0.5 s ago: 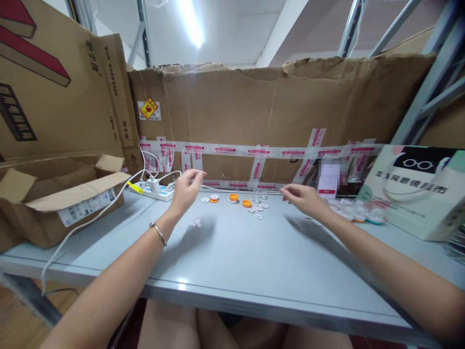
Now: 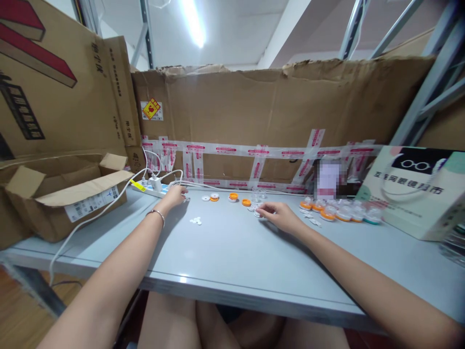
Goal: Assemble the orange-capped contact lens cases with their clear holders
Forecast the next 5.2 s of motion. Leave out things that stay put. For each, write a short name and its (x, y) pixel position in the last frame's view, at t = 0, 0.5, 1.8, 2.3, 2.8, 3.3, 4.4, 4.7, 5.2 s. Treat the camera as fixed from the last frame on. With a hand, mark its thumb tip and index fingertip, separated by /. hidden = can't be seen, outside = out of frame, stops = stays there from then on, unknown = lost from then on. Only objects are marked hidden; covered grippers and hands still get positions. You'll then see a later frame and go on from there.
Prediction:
round white plastic base: (206, 198) (206, 198) (229, 204) (238, 229) (237, 230) (237, 230) (236, 228) stops
small white plastic wheel: hidden (215, 197) (238, 233) hidden hidden hidden hidden hidden hidden
tiny white plastic insert: hidden hidden hidden hidden hidden (177, 212) (235, 225) stops
left hand: (183, 198)/(188, 194) (213, 199)/(214, 199) (228, 209)/(231, 204) (237, 238)/(243, 225) (172, 211)/(175, 213) (173, 216)/(175, 217) (233, 229)/(234, 229) (235, 229)/(235, 229) (230, 229)/(236, 229)
right hand: (257, 210)/(257, 216) (259, 209)/(258, 214) (247, 216)/(247, 221) (246, 219)/(246, 224) (240, 244)/(236, 231) (239, 239)/(237, 231) (235, 235)/(234, 229) (235, 235)/(233, 229) (237, 233)/(236, 224)

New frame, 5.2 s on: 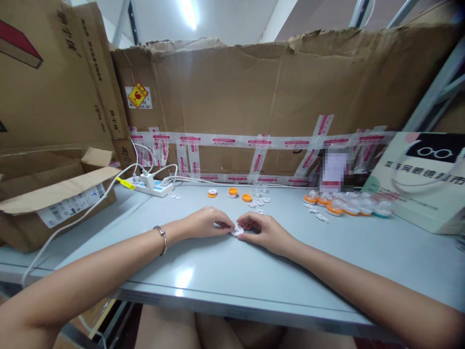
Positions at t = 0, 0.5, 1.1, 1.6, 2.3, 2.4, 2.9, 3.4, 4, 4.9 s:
small white gear: hidden hidden hidden hidden hidden hidden (191, 221) (191, 222) (222, 216) (235, 231)
left hand: (231, 232)/(237, 232) (231, 233)/(239, 234) (230, 237)/(239, 239) (200, 201)/(202, 202) (185, 222)/(187, 221) (185, 222)/(186, 221) (186, 221)/(187, 221) (186, 223)/(188, 222) (219, 217)/(221, 219) (215, 207)/(217, 210)
right hand: (239, 237)/(237, 226) (238, 237)/(237, 231) (239, 238)/(240, 241) (238, 237)/(237, 234) stops

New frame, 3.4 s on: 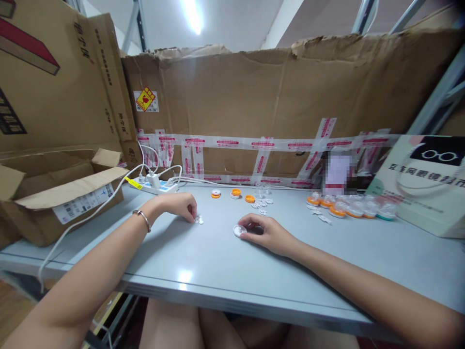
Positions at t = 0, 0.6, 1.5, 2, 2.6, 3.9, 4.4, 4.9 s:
small white gear: (196, 220) (226, 215) (240, 230) hidden hidden hidden hidden hidden
small white gear: hidden hidden (201, 220) (206, 222) (243, 216) (240, 229) (242, 230) hidden
left hand: (192, 222)/(193, 221) (224, 215)/(225, 218) (221, 206)/(222, 209) (204, 224)/(206, 224) (245, 214)/(240, 210) (239, 236)/(240, 236) (239, 236)/(239, 235) (238, 237)/(238, 239)
right hand: (242, 235)/(239, 229) (242, 235)/(239, 229) (242, 236)/(240, 229) (242, 232)/(242, 225) (246, 221)/(242, 217) (244, 230)/(237, 230) (247, 231)/(239, 229) (246, 237)/(239, 238)

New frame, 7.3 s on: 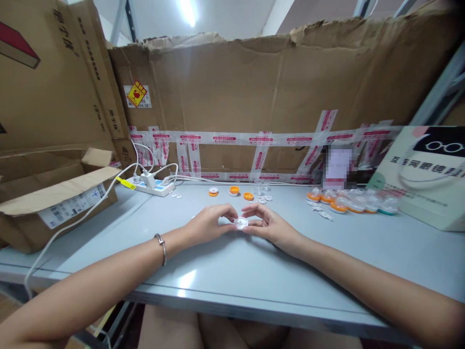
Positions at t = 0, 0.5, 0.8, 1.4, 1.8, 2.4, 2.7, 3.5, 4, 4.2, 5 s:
round white plastic base: (241, 224) (243, 219) (245, 216) (250, 219) (256, 211) (259, 211) (260, 211) (260, 216) (258, 218) (258, 220) (249, 229)
round orange cap: (234, 190) (234, 190) (234, 190) (236, 187) (240, 183) (249, 203) (251, 206) (253, 213) (252, 215) (253, 218) (247, 225)
left hand: (238, 229)/(238, 221) (239, 225)/(240, 218) (236, 211)/(234, 202) (240, 191)/(241, 185) (242, 181)/(246, 177) (249, 212)/(256, 199) (252, 214)/(255, 205) (253, 222)/(254, 214) (251, 222)/(252, 218) (252, 225)/(254, 221) (250, 236)/(254, 227)
right hand: (244, 230)/(244, 212) (244, 226)/(240, 215) (246, 223)/(242, 211) (251, 226)/(245, 213) (256, 217)/(250, 207) (256, 219)/(258, 210) (256, 221)/(261, 212) (255, 225)/(256, 215) (256, 226)/(253, 214) (254, 228)/(251, 216) (251, 237)/(255, 220)

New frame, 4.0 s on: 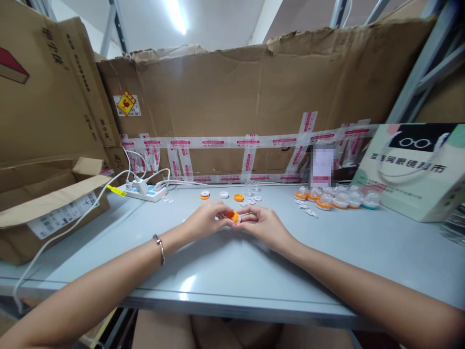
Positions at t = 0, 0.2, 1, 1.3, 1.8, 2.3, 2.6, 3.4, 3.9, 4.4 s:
round white plastic base: (238, 219) (238, 221) (229, 230) (228, 233) (228, 234) stops
round orange cap: (233, 217) (233, 219) (228, 227) (227, 229) stops
white perforated holder plate: hidden hidden hidden hidden (307, 213) (243, 199) (223, 201) (224, 203) (228, 207) (230, 209)
tiny white plastic piece: hidden hidden hidden hidden hidden hidden hidden (248, 213) (245, 206) (236, 202)
left hand: (233, 224)/(235, 220) (234, 226)/(236, 222) (231, 237)/(237, 228) (227, 237)/(236, 229) (230, 236)/(237, 220) (232, 218)/(229, 205) (225, 208)/(222, 202) (223, 208)/(223, 203) (225, 212)/(226, 209) (226, 214)/(229, 211)
right hand: (237, 227)/(235, 216) (235, 229)/(234, 217) (231, 238)/(237, 221) (268, 206)/(272, 208) (312, 217)/(309, 215) (239, 200)/(240, 190) (219, 203)/(224, 199) (248, 215)/(246, 214) (246, 212)/(243, 209) (236, 203)/(234, 199)

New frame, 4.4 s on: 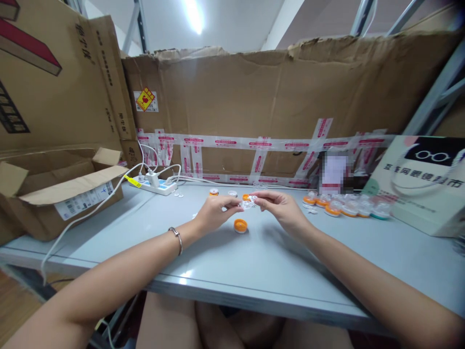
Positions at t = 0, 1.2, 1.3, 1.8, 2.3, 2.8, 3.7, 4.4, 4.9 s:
left hand: (242, 209)/(244, 206) (244, 213)/(246, 208) (243, 213)/(248, 209) (241, 208)/(243, 208) (242, 208)/(243, 208) (247, 210)/(245, 208) (238, 201)/(238, 197) (239, 204)/(239, 200) (237, 201)/(235, 198)
right hand: (253, 199)/(250, 196) (250, 213)/(250, 208) (250, 211)/(251, 207) (251, 210)/(248, 202) (251, 212)/(246, 204) (256, 213)/(247, 209) (258, 205)/(252, 199) (257, 200)/(260, 200) (257, 195)/(254, 193)

